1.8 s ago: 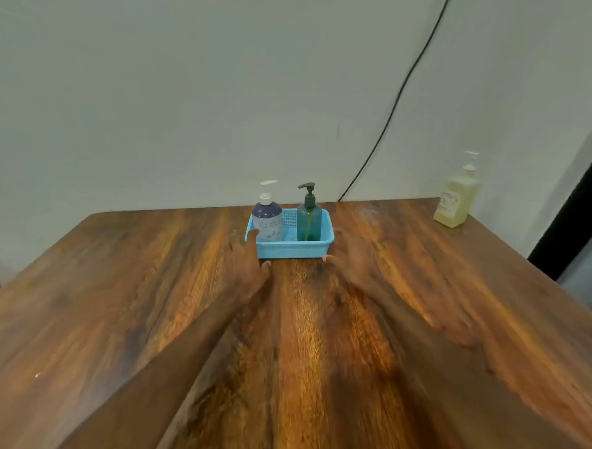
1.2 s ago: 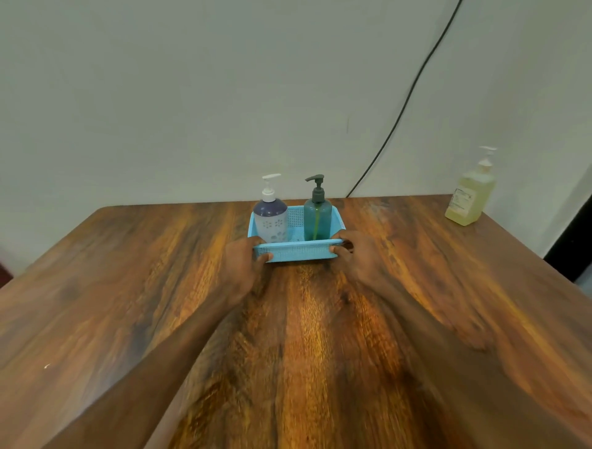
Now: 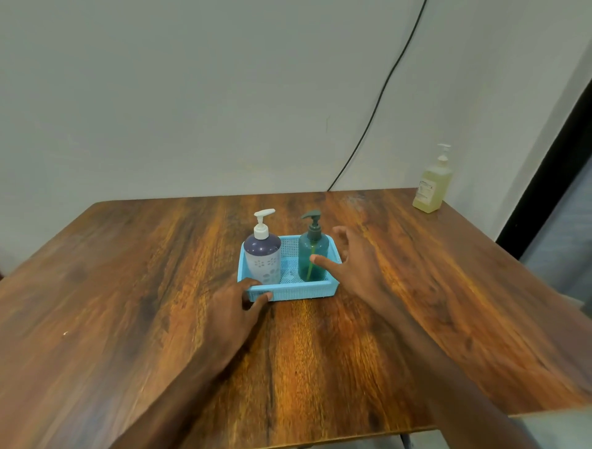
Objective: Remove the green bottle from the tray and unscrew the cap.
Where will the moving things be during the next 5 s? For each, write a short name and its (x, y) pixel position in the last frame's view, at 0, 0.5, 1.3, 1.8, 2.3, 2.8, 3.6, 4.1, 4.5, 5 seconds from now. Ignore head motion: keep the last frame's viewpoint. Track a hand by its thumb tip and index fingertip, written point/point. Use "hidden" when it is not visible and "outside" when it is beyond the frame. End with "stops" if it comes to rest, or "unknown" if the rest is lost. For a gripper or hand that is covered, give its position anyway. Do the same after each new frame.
green translucent bottle: (313, 256) (320, 238) (351, 314) (343, 318) stops
green pump cap with yellow tube: (314, 228) (327, 202) (352, 285) (347, 286) (348, 287) (347, 283) (347, 283) (347, 283) (362, 254) (392, 230)
left hand: (269, 293)/(262, 279) (271, 296)/(260, 277) (366, 331)/(354, 285) (367, 338)/(348, 282) (363, 341)/(350, 288) (364, 342)/(351, 286) (364, 342)/(351, 285) (364, 342)/(349, 286) stops
right hand: (313, 256)/(333, 231) (304, 240)/(324, 212) (335, 334)/(348, 282) (331, 300)/(345, 287) (334, 304)/(347, 279) (338, 299)/(345, 271) (345, 302)/(348, 274) (346, 306)/(346, 271) (357, 271)/(364, 245) (389, 233)/(392, 221)

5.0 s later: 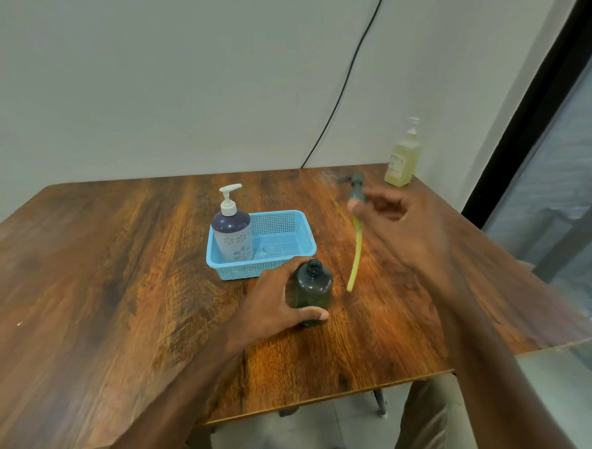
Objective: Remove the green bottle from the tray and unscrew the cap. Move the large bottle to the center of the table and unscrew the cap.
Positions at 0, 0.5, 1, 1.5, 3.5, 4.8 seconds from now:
green pump cap with yellow tube: (357, 200) (336, 279) stops
large bottle of yellow liquid: (402, 162) (402, 162) (402, 162) (402, 162) (402, 162) (414, 177)
white pump cap with tube: (413, 130) (413, 130) (413, 130) (413, 130) (413, 130) (429, 136)
left hand: (333, 314)/(317, 261) (332, 314)/(318, 261) (335, 314)/(312, 252) (332, 303)/(304, 250) (377, 230)/(386, 211) (377, 228)/(369, 210)
right hand: (354, 202)/(357, 191) (333, 282)/(336, 274) (346, 279)/(348, 278) (349, 283)/(350, 283) (397, 175)/(422, 168) (405, 182)/(428, 171)

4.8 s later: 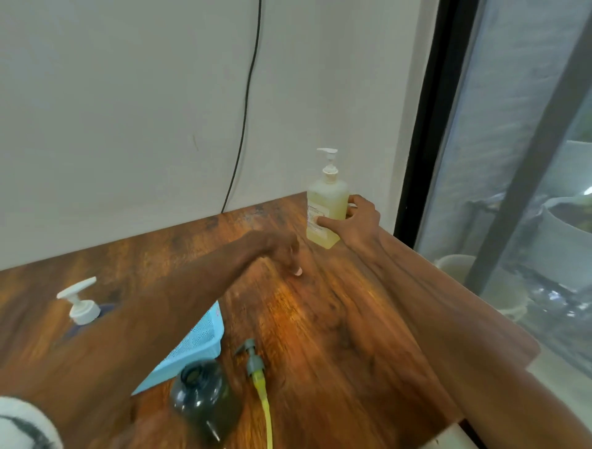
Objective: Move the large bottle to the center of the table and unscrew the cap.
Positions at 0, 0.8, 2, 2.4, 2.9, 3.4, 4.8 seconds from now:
large bottle of yellow liquid: (327, 212) (317, 367) (300, 374) (299, 378) (294, 381) (294, 381) (320, 357)
white pump cap with tube: (330, 167) (314, 291) (300, 310) (302, 308) (295, 324) (295, 324) (311, 316)
left hand: (302, 276)/(294, 253) (247, 331)/(252, 329) (238, 420)/(154, 370) (248, 429)/(166, 369) (233, 444)/(203, 353) (228, 433)/(199, 350) (354, 375)/(299, 300)
right hand: (318, 220)/(342, 202) (303, 391)/(340, 331) (273, 399)/(330, 348) (271, 405)/(329, 348) (272, 435)/(329, 395) (282, 430)/(296, 419) (285, 327)/(311, 305)

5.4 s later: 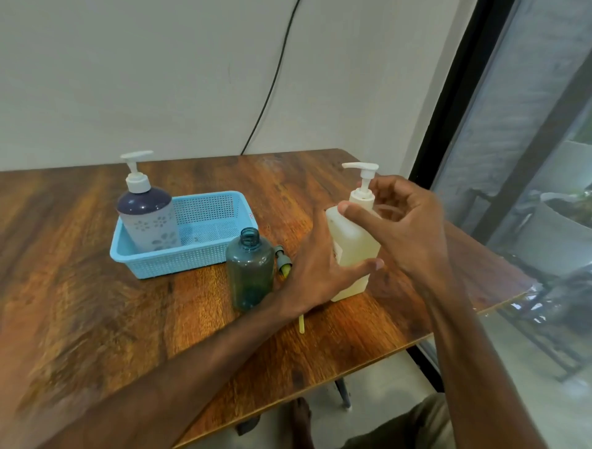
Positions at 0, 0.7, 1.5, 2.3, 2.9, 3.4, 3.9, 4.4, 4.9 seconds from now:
white pump cap with tube: (363, 193) (363, 192) (367, 191) (366, 190) (379, 165) (382, 161) (410, 126) (503, 43) outside
right hand: (345, 207)/(362, 183) (352, 209)/(368, 174) (351, 207)/(362, 180) (352, 200)/(366, 177) (369, 176)/(376, 150) (372, 169)/(379, 142) (389, 137)/(402, 110) (470, 51)/(488, 37) outside

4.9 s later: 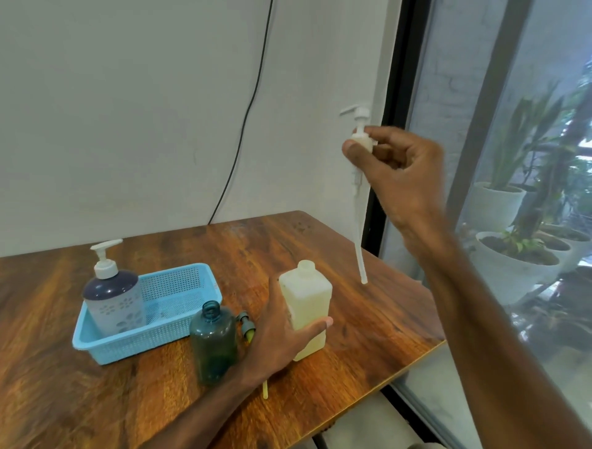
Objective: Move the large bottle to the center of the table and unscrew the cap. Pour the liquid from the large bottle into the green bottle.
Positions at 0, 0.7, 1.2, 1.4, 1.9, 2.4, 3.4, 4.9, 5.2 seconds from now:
large bottle of yellow liquid: (305, 306) (306, 307) (306, 307) (306, 305) (285, 308) (279, 308) (281, 317) stops
white pump cap with tube: (360, 145) (335, 316) (329, 376) stops
left hand: (331, 318)/(291, 270) (329, 320)/(293, 273) (328, 316)/(293, 271) (324, 311)/(280, 254) (232, 331)/(195, 289) (245, 330)/(223, 294) (242, 355)/(220, 305) (241, 358)/(231, 305) (242, 362)/(230, 306)
right hand: (349, 139)/(359, 125) (323, 300)/(327, 304) (326, 330)/(321, 296) (293, 345)/(312, 295) (264, 328)/(299, 282) (256, 326)/(293, 280) (266, 347)/(286, 285) (282, 357)/(289, 291) (283, 355)/(288, 289)

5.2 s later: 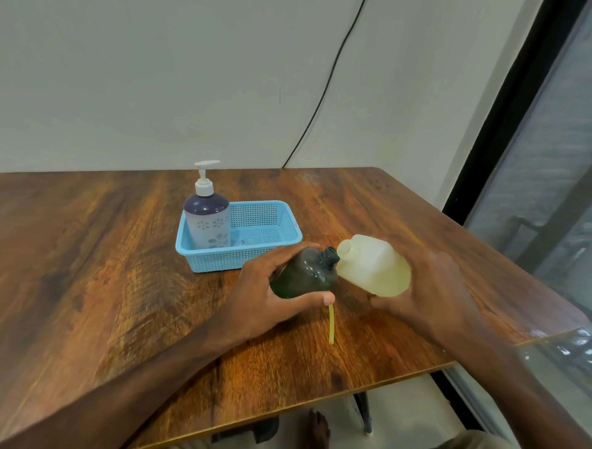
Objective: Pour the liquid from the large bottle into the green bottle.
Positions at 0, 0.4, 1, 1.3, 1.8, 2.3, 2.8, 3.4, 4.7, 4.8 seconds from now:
large bottle of yellow liquid: (374, 266) (370, 259) (367, 253) (367, 252) (367, 250) stops
left hand: (329, 298)/(320, 243) (330, 297)/(318, 244) (330, 295)/(315, 242) (330, 296)/(314, 243) (330, 297)/(313, 244) (329, 296)/(313, 242) (329, 296)/(311, 242) (328, 296)/(311, 242) stops
right hand: (366, 303)/(380, 239) (364, 293)/(371, 227) (365, 282)/(364, 216) (365, 281)/(361, 215) (365, 279)/(364, 217) (365, 277)/(361, 214) (364, 275)/(358, 210) stops

